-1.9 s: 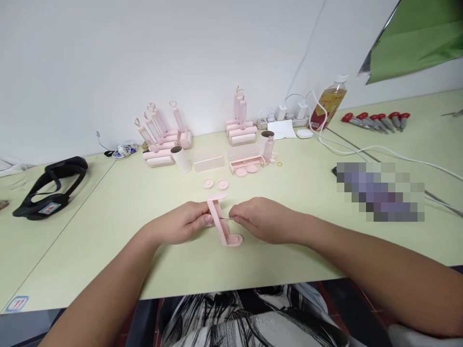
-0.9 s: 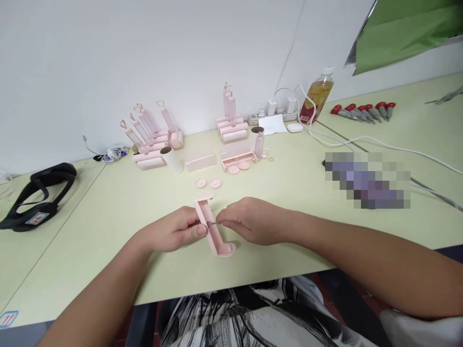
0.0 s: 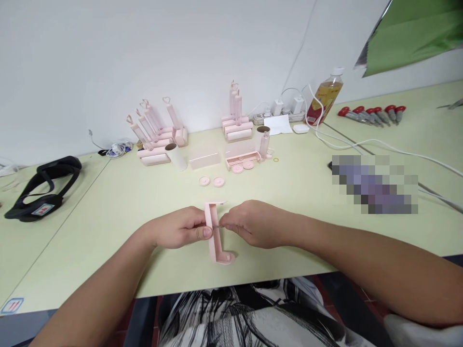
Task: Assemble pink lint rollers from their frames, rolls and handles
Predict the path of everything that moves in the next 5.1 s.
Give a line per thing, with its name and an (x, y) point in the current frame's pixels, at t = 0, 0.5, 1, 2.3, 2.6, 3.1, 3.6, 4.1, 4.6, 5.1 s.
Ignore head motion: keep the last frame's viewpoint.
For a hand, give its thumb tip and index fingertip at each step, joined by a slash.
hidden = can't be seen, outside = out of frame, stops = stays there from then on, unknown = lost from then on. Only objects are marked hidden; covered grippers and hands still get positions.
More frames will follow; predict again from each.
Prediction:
pink lint roller frame: (215, 233) (212, 239) (213, 217) (186, 177) (200, 179) (211, 177) (205, 181) (201, 172) (205, 173) (205, 173)
thin metal tool: (218, 227) (217, 232) (222, 217) (266, 195) stops
translucent pink handle: hidden hidden hidden (189, 187) (194, 206) (179, 209) (176, 216) (184, 181) (187, 179) (184, 193)
pink hanging loop plug: hidden hidden hidden hidden (191, 229) (171, 226) (161, 234) (172, 226) (183, 218) (192, 211)
left hand: (215, 234)/(211, 245) (213, 239)/(199, 246) (215, 221)/(210, 229) (205, 184)/(202, 190) (205, 191)/(201, 182) (189, 176)/(192, 170) (200, 184)/(200, 193) (196, 184)/(194, 170) (195, 184)/(192, 170) (186, 168)/(184, 168)
right hand: (228, 227)/(226, 236) (227, 231)/(219, 239) (224, 228)/(214, 219) (221, 214)/(218, 191) (227, 196)/(229, 197) (237, 185)/(235, 187) (229, 190)/(226, 169) (226, 194)/(223, 180) (223, 199)/(221, 192) (214, 208)/(208, 191)

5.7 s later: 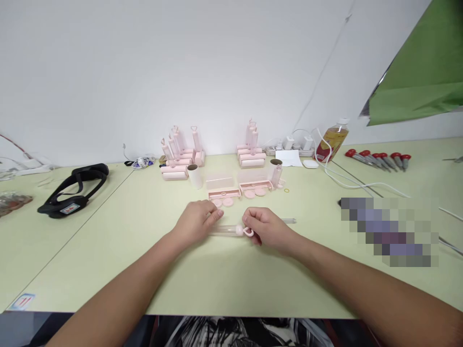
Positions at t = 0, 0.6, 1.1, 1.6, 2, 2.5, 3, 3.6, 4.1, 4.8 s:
translucent pink handle: (223, 229) (231, 235) (228, 231) (215, 224) (217, 227) (214, 224) (227, 234) (217, 218) (207, 214) (192, 187)
pink hanging loop plug: (245, 231) (242, 234) (243, 231) (243, 225) (242, 229) (239, 232) (236, 231) (238, 220) stops
left hand: (225, 212)/(217, 221) (237, 241)/(231, 239) (238, 241)/(237, 237) (216, 230)/(226, 226) (212, 231)/(222, 224) (216, 217)/(215, 204) (220, 225)/(223, 213) (211, 212)/(214, 209) (209, 219)/(216, 210) (196, 190)/(190, 182)
right hand: (240, 219)/(247, 228) (233, 238)/(250, 249) (235, 239)/(251, 246) (237, 228)/(256, 234) (238, 230)/(255, 239) (238, 233)/(252, 241) (237, 233)/(243, 238) (240, 231)/(245, 235) (239, 225)/(236, 223) (239, 226)/(232, 210)

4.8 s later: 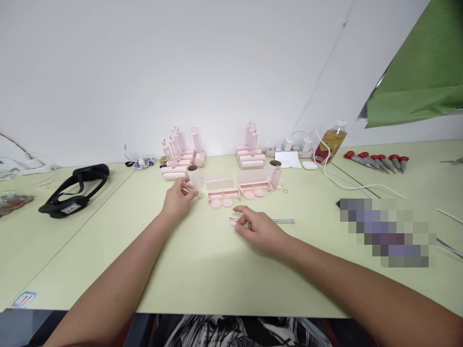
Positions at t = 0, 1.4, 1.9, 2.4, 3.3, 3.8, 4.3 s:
translucent pink handle: (192, 188) (204, 187) stops
pink hanging loop plug: (234, 221) (199, 199) stops
white lint roll: (195, 175) (195, 175) (195, 175) (195, 175) (188, 180) (222, 190) (221, 214)
left hand: (196, 191)/(190, 182) (196, 204)/(198, 200) (200, 206)/(203, 205) (195, 193)/(195, 190) (192, 185)/(191, 175) (210, 195)/(206, 196) (216, 207)/(212, 204)
right hand: (238, 227)/(232, 211) (239, 228)/(231, 223) (253, 213)/(249, 210) (262, 216)/(261, 215) (242, 227)/(240, 224) (246, 216)/(245, 212) (238, 225)/(228, 216)

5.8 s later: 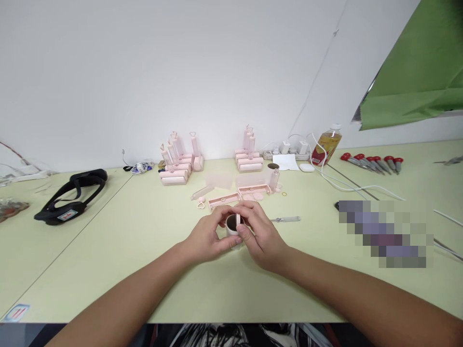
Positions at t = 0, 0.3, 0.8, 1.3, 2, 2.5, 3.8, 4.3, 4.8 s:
thin metal tool: (286, 220) (286, 220) (262, 222) hidden hidden (296, 178) stops
pink hanging loop plug: (279, 189) (279, 189) (279, 189) (279, 189) (280, 203) hidden (280, 204) stops
left hand: (241, 238)/(238, 213) (237, 235)/(238, 212) (234, 236)/(236, 216) (233, 237)/(236, 217) (235, 237)/(237, 216) (236, 238)/(236, 215) (237, 241)/(233, 214) (237, 242)/(234, 215) (222, 235)/(225, 221)
right hand: (240, 225)/(229, 211) (239, 229)/(233, 222) (268, 224)/(265, 225) (286, 202)/(287, 206) (287, 183)/(283, 176) (257, 209)/(252, 200) (247, 233)/(247, 211) (244, 239)/(235, 226) (241, 239)/(240, 227)

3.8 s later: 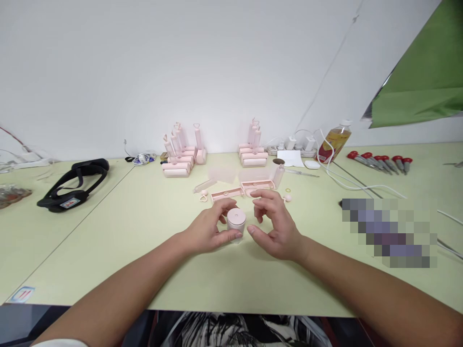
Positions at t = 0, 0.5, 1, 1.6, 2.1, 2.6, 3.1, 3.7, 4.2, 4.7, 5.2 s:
white lint roll: (236, 227) (237, 228) (239, 228) (246, 217) (250, 209) (246, 207) (243, 206) (244, 212) (244, 216) stops
round pink end cap: (237, 216) (238, 217) (242, 216) (255, 206) (263, 199) (267, 203) (264, 203) (265, 212) (265, 220) stops
round pink end cap: hidden hidden hidden (217, 210) (221, 222) (219, 212) (219, 209) (222, 211) stops
left hand: (239, 235)/(237, 208) (240, 236)/(237, 209) (224, 229)/(227, 215) (220, 221)/(221, 211) (222, 230)/(221, 218) (223, 222)/(227, 215) (227, 218)/(229, 200) (228, 221)/(230, 201) stops
right hand: (251, 228)/(252, 205) (247, 233)/(239, 220) (244, 233)/(243, 221) (249, 218)/(256, 208) (253, 209)/(259, 195) (253, 210)/(255, 195) (252, 203)/(257, 197) (247, 215)/(245, 205) (247, 225)/(236, 207) stops

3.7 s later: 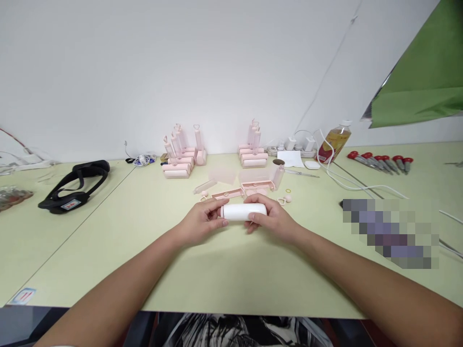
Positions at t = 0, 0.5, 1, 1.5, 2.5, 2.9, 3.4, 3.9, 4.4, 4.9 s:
pink lint roller frame: (227, 195) (227, 195) (227, 195) (227, 195) (227, 195) (227, 195) (227, 195) (227, 195) (230, 196) (229, 222)
white lint roll: (245, 212) (245, 217) (246, 216) (244, 217) (247, 205) (248, 201) (253, 202) (257, 199) stops
round pink end cap: (265, 212) (265, 220) (267, 220) (264, 220) (268, 211) (270, 201) (263, 185) (266, 181) (269, 180) (268, 184)
round pink end cap: (222, 212) (222, 211) (224, 211) (223, 212) (226, 199) (226, 201) (243, 219) (248, 216) stops
left hand: (228, 221)/(231, 201) (229, 224)/(228, 203) (229, 225)/(230, 204) (228, 224)/(230, 204) (220, 212)/(224, 195) (223, 217)/(230, 203) (238, 244)/(247, 231) (232, 226)/(239, 216) (220, 213)/(223, 203) (228, 221)/(223, 210)
right hand: (247, 215)/(245, 206) (247, 225)/(236, 207) (249, 226)/(238, 207) (247, 226)/(236, 207) (250, 212)/(248, 200) (254, 207)/(257, 193) (250, 212)/(261, 182) (253, 211)/(264, 181) (254, 207)/(267, 178) (254, 204)/(262, 186)

